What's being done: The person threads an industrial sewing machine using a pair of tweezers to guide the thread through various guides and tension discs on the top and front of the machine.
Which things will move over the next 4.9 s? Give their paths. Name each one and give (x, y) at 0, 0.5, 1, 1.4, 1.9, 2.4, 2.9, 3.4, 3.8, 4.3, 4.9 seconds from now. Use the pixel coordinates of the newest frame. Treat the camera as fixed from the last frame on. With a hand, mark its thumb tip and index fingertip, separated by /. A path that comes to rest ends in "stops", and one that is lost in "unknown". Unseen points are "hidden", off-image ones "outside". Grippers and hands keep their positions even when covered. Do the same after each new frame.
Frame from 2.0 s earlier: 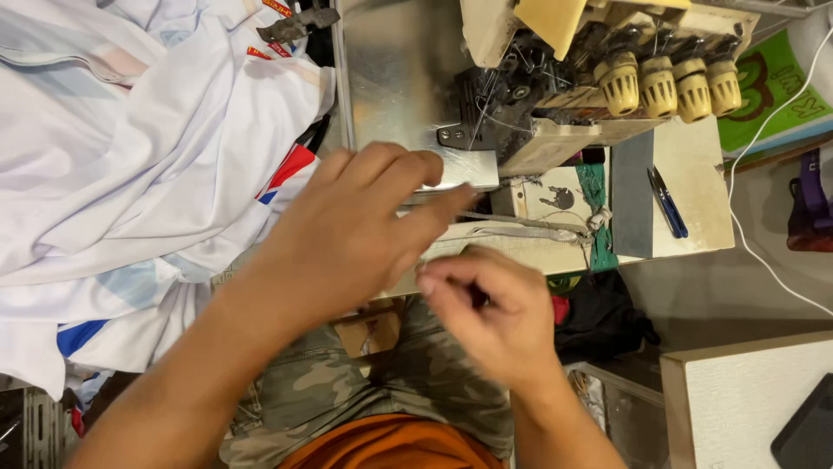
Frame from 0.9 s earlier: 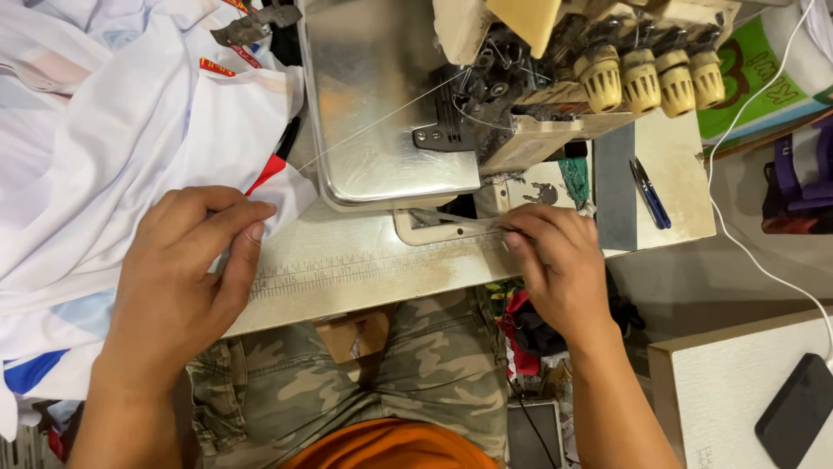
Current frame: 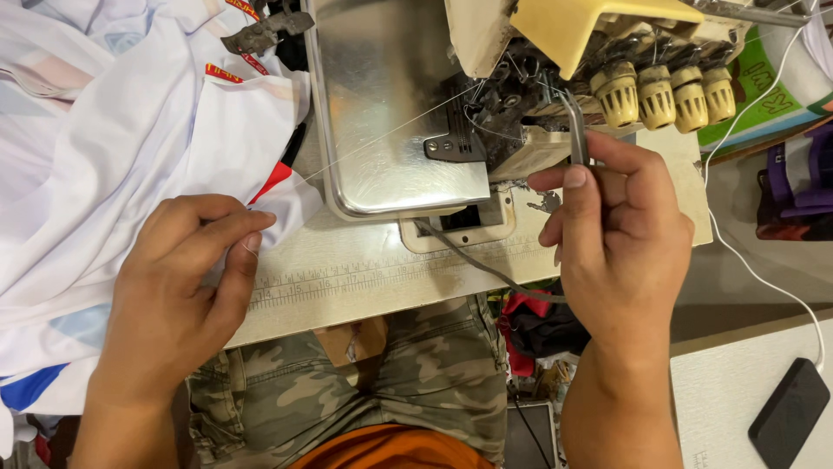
metal tweezers on a cord: (578, 150) (571, 137) (573, 135) (575, 139) (571, 138) (572, 137) (580, 142) (582, 142) (590, 143) (562, 174) (560, 226)
white sewing thread: (371, 141) (374, 140) (374, 137) (376, 141) (378, 140) (375, 140) (369, 150) (356, 156) (359, 156) (453, 116) hidden
left hand: (245, 240)/(269, 218) (246, 240)/(270, 217) (245, 235)/(266, 213) (248, 236)/(267, 209) (250, 233)/(270, 211) (249, 238)/(271, 211) (253, 241)/(270, 212) (251, 243)/(264, 218) (249, 243)/(261, 218) (386, 175)/(381, 167) (560, 111)/(565, 89)
right hand: (582, 171)/(586, 154) (579, 157)/(577, 137) (579, 157)/(579, 136) (581, 159)/(578, 137) (576, 162)/(577, 136) (577, 158)/(581, 134) (584, 157)/(581, 142) (584, 156)/(585, 152) (591, 158)/(592, 142) (566, 185)/(561, 161) (569, 246)/(560, 219)

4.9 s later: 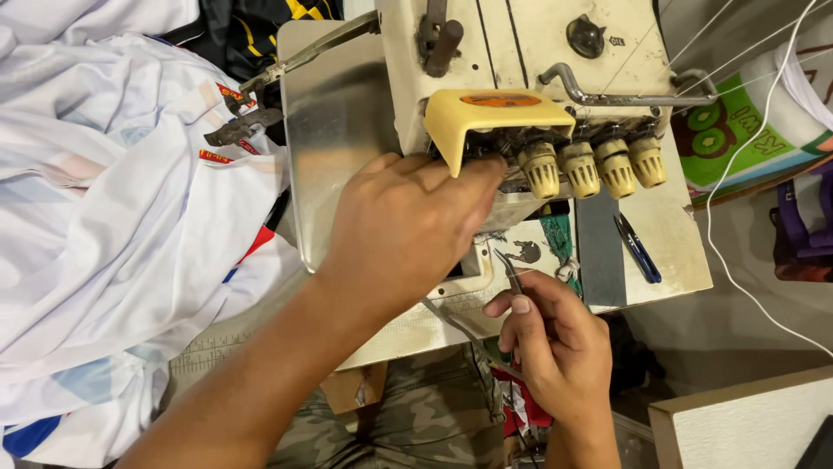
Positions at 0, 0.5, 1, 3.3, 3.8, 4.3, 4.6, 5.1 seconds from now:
metal tweezers on a cord: (515, 284) (538, 303) (559, 303) hidden (541, 282) stops
white sewing thread: hidden hidden hidden (445, 207) (474, 206) (456, 280) (439, 458) (434, 259)
left hand: (488, 186)/(491, 167) (450, 184)/(490, 157) (440, 214)/(480, 178) unknown
right hand: (523, 304)/(515, 277) (544, 322)/(535, 297) (567, 301)/(559, 285) (520, 229)/(522, 225) (431, 238)/(419, 262) (418, 371)/(420, 397) outside (615, 325)/(612, 294)

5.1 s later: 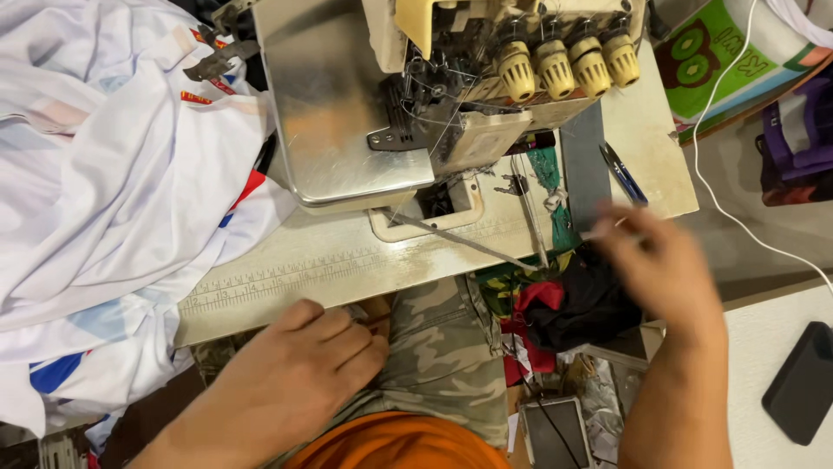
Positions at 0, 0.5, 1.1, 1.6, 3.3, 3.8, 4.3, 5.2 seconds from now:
metal tweezers on a cord: (530, 215) (530, 215) (530, 215) (530, 215) (530, 215) (535, 209) (513, 225) (468, 231)
blue thread snips: (623, 176) (659, 188) (392, 329) (594, 197) (601, 198) stops
white sewing thread: (416, 182) (388, 224) (396, 218) (410, 191) (289, 161) (305, 160) (320, 160) (452, 115)
left hand: (368, 377)/(379, 354) (340, 329)/(332, 323) (351, 321)/(363, 298) (358, 256)/(365, 242) (76, 324)/(55, 281) unknown
right hand: (596, 240)/(593, 214) (685, 195)/(674, 179) (406, 330)/(413, 300) (585, 189)/(600, 168) (532, 203)/(539, 188) (542, 222)/(528, 215) (515, 226)/(498, 218) (468, 209)/(438, 222)

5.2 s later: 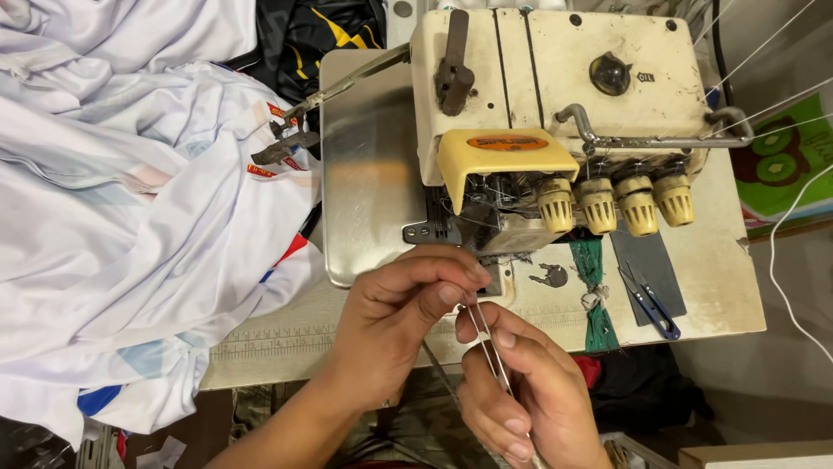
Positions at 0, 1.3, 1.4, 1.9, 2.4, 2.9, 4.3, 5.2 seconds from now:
metal tweezers on a cord: (492, 354) (502, 281) (506, 256) (494, 225) (487, 239) (481, 233) (476, 261) (479, 269)
white sewing thread: (492, 241) (484, 209) (496, 206) (489, 195) (467, 214) (464, 222) hidden hidden
left hand: (459, 284)/(473, 289) (433, 231)/(451, 218) (430, 214)/(442, 203) (438, 228)/(446, 209) (420, 251)/(404, 233) (411, 267)/(403, 273) (413, 215)/(424, 193) (431, 196)/(426, 201)
right hand: (494, 334)/(463, 340) (511, 274)/(491, 268) (513, 259)/(497, 250) (508, 236)/(495, 232) (502, 245)/(487, 243) (500, 251)/(486, 245) (485, 231)/(483, 240) (485, 242)/(483, 253)

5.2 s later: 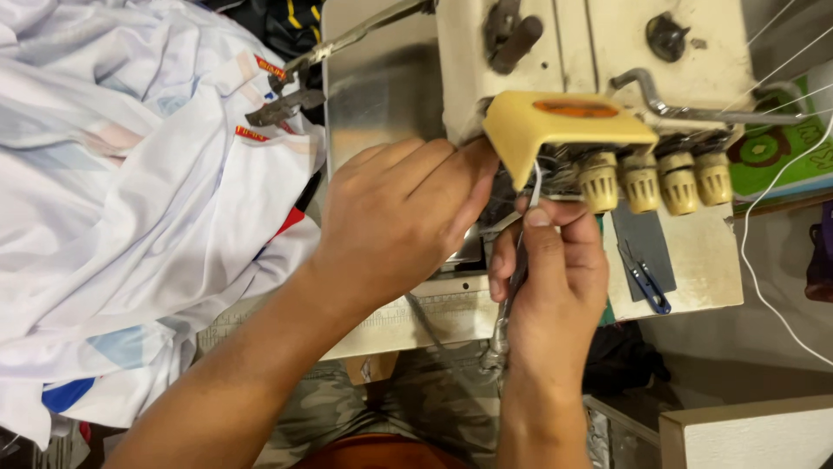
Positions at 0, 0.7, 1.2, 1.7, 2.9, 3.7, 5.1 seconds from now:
metal tweezers on a cord: (523, 241) (541, 246) (505, 325) (515, 222) (523, 218) (529, 221) (580, 213)
right hand: (535, 212)/(534, 224) (544, 243)/(540, 242) (531, 218)/(526, 248) (519, 211)/(512, 208) (534, 202)/(519, 202) (538, 200)/(525, 207) (558, 203)/(577, 197)

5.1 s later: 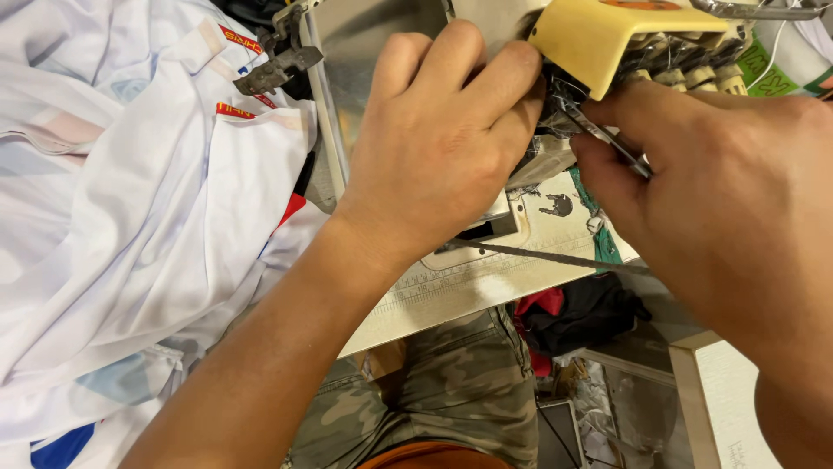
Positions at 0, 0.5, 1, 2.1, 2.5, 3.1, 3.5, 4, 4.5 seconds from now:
metal tweezers on a cord: (612, 141) (611, 135) (621, 135) (632, 135) (623, 133) (617, 136) (574, 222) (540, 263) (538, 253)
white sewing thread: hidden hidden hidden (580, 110) (567, 95) (567, 94) (570, 107) (404, 111) (356, 156)
left hand: (539, 62)/(506, 114) (535, 64)/(504, 111) (535, 63)/(498, 112) (522, 103)/(513, 96) (515, 95)/(510, 92) (517, 97)/(511, 90) (539, 145)/(545, 134) (258, 128)/(241, 143) (86, 242)/(91, 302)
right hand: (588, 135)/(606, 125) (586, 133)/(605, 119) (593, 108)/(616, 134) (609, 129)/(619, 113) (586, 118)/(612, 120) (608, 124)/(606, 123) (579, 228)/(584, 215) (541, 281)/(541, 253) (542, 266)/(536, 250)

